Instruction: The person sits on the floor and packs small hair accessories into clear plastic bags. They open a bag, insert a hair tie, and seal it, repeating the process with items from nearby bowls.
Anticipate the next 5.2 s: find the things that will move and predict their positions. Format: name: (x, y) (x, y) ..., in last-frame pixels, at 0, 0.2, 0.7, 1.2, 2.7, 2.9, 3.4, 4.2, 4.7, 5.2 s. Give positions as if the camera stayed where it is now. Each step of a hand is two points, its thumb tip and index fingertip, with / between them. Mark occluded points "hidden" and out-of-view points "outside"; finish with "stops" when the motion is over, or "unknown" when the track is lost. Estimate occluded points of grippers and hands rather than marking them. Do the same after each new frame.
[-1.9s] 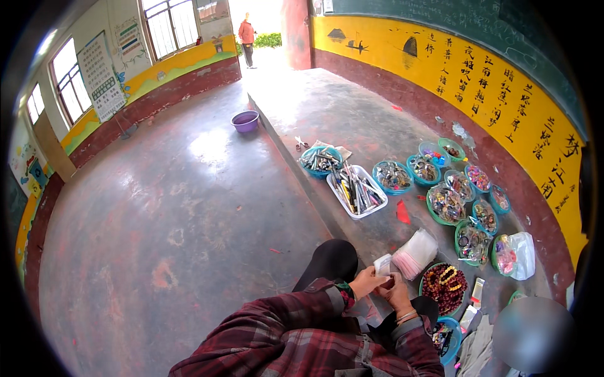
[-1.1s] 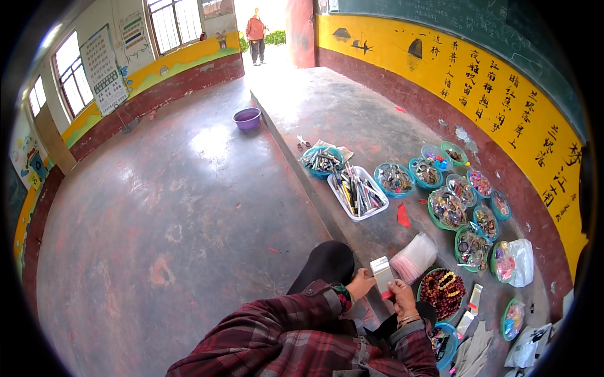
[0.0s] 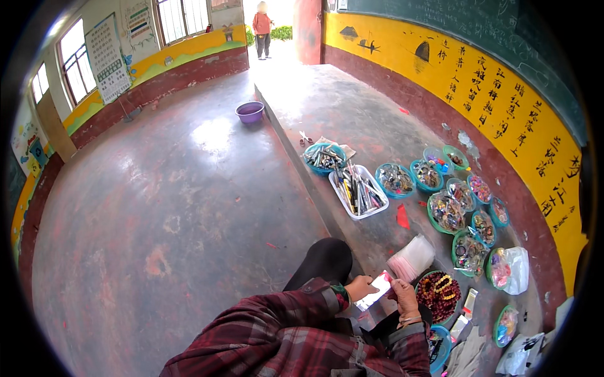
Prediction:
small stack of clear plastic bags with red header: (374, 291) (375, 288) (377, 289) (377, 288) (374, 283) (374, 282) (381, 277) (384, 288) stops
left hand: (379, 291)/(372, 290) (380, 286)/(375, 287) (380, 288)/(377, 287) (380, 285)/(378, 286) (375, 268)/(379, 265) (375, 267)/(378, 264) (375, 269)/(375, 264) (383, 281)/(386, 283) (381, 277)/(383, 276) (381, 278)/(382, 277)
right hand: (393, 282)/(389, 284) (387, 285)/(384, 288) (388, 284)/(386, 285) (387, 285)/(384, 285) (376, 299)/(371, 288) (377, 298)/(372, 290) (393, 284)/(391, 279) (406, 278)/(395, 277) (406, 281)/(394, 279) (401, 282)/(392, 281)

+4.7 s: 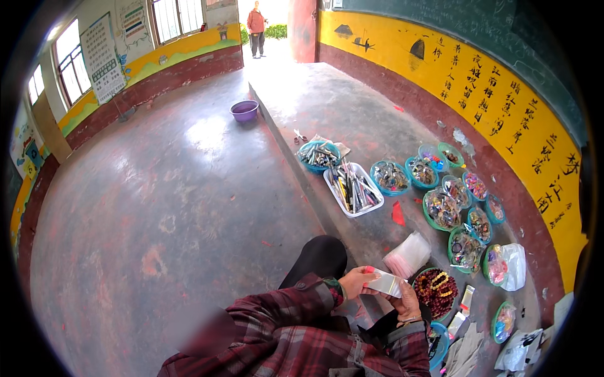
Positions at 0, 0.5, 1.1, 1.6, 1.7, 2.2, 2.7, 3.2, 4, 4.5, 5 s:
small stack of clear plastic bags with red header: (383, 282) (383, 283) (381, 283) (383, 282) (381, 284) (376, 296) (381, 283) (379, 283) (379, 292) stops
left hand: (378, 275)/(379, 274) (378, 276)/(379, 275) (377, 278)/(376, 275) (376, 277)/(377, 274) (376, 279)/(377, 277) (376, 290)/(375, 287) (377, 282)/(376, 281) (375, 280)/(374, 281) (375, 280)/(371, 282) (375, 272)/(372, 280) (374, 270)/(370, 280)
right hand: (402, 279)/(391, 277) (398, 280)/(388, 279) (390, 285)/(387, 284) (395, 284)/(392, 280) (394, 285)/(392, 280) (381, 297)/(379, 294) (387, 286)/(385, 285) (386, 287)/(382, 287) (384, 294)/(385, 296) stops

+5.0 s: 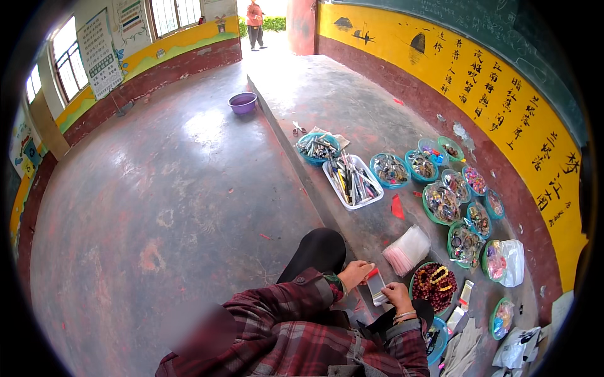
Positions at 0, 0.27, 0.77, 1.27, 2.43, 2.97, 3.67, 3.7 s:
left hand: (373, 263)/(370, 274) (372, 259)/(365, 275) (367, 257)/(374, 267) (376, 261)/(392, 266) (364, 245)/(387, 255) (278, 211)/(291, 210) (296, 265)/(306, 254) (295, 266)/(305, 256)
right hand: (382, 289)/(384, 291) (380, 289)/(383, 291) (403, 274)/(405, 273) (377, 267)/(379, 257) (391, 296)/(418, 258) (433, 302)/(436, 297) (398, 309)/(396, 298) (398, 309)/(395, 298)

